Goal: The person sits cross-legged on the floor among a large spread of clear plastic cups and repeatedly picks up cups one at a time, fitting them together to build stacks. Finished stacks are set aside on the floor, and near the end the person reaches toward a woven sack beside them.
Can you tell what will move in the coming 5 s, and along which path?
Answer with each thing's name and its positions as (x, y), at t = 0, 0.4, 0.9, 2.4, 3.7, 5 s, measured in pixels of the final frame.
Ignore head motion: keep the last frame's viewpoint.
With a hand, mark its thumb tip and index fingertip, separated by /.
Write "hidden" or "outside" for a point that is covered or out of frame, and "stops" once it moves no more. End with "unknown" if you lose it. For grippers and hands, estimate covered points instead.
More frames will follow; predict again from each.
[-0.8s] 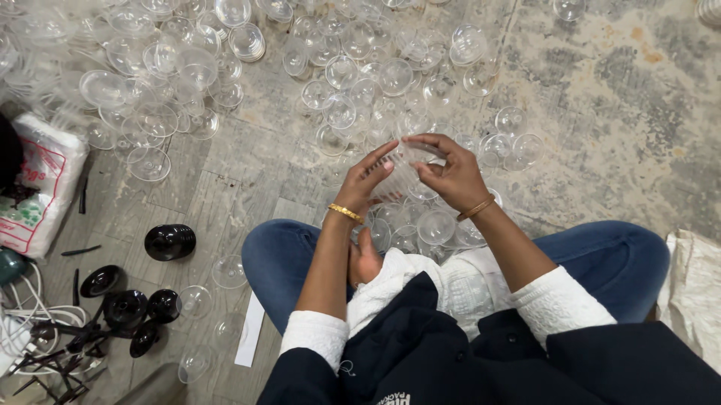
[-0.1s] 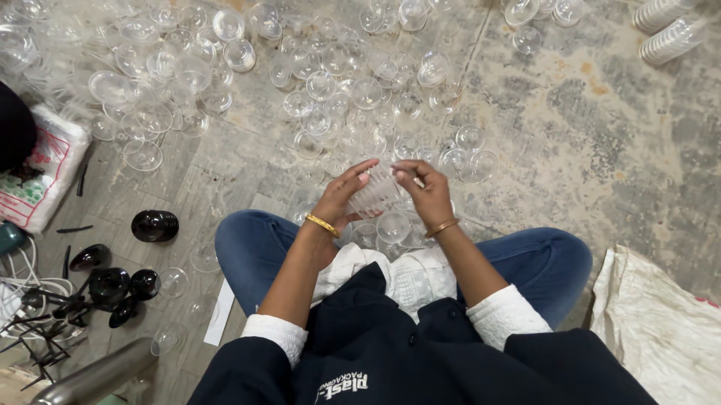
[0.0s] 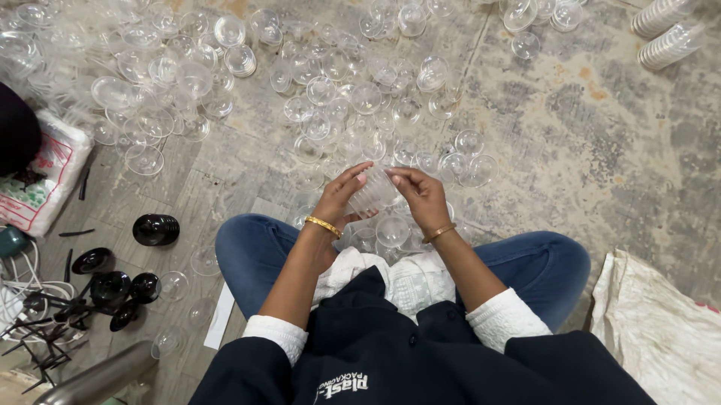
stack of clear plastic cups: (375, 191) (386, 187) (392, 182) (679, 44) stops
clear plastic bag: hidden hidden hidden hidden (396, 56) (394, 192)
nested clear plastic bowls: hidden hidden hidden hidden (387, 57) (393, 195)
left hand: (363, 178)/(371, 166) (376, 176)/(383, 165) (382, 160)/(387, 154) (366, 96)/(366, 74) (355, 60)/(341, 22) (378, 175)/(376, 150)
right hand: (396, 180)/(391, 172) (407, 177)/(402, 166) (381, 217)/(398, 160) (529, 91)/(529, 90) outside (424, 165)/(420, 156)

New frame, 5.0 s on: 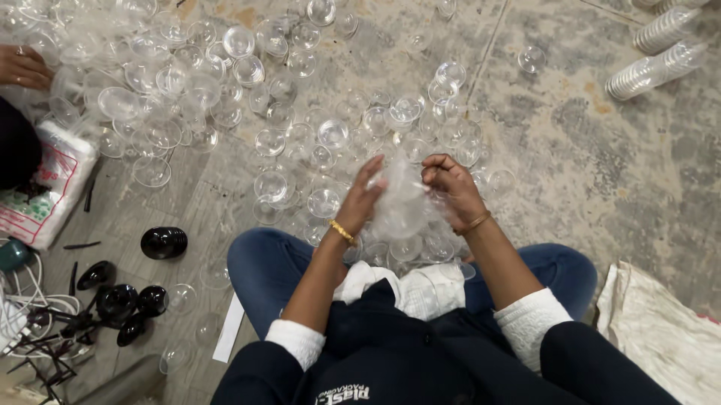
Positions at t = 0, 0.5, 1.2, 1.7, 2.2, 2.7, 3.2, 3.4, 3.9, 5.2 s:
clear plastic bag: (402, 202) (398, 200) (408, 222) (408, 229) (399, 195) (538, 264) hidden hidden hidden hidden
nested clear plastic bowls: (400, 205) (387, 186) (406, 219) (399, 218) (383, 185) stops
white woven sack: (665, 337) (665, 337) (665, 337) (665, 337) (665, 337) (665, 337) outside outside outside outside
left hand: (385, 185)/(382, 159) (396, 187)/(373, 159) (391, 202)/(401, 182) (364, 217)/(387, 181) (366, 190)/(366, 171) (399, 224)/(403, 194) (331, 198)/(337, 190) (328, 194)/(333, 186) (333, 189)/(339, 183) (333, 185)/(340, 178)
right hand: (430, 175)/(426, 165) (408, 187)/(411, 182) (430, 170)/(427, 170) (415, 184)/(416, 182) (432, 183)/(424, 191) (526, 269)/(531, 256) (640, 398)/(653, 399) (719, 394)/outside (526, 364)/(535, 368) unknown

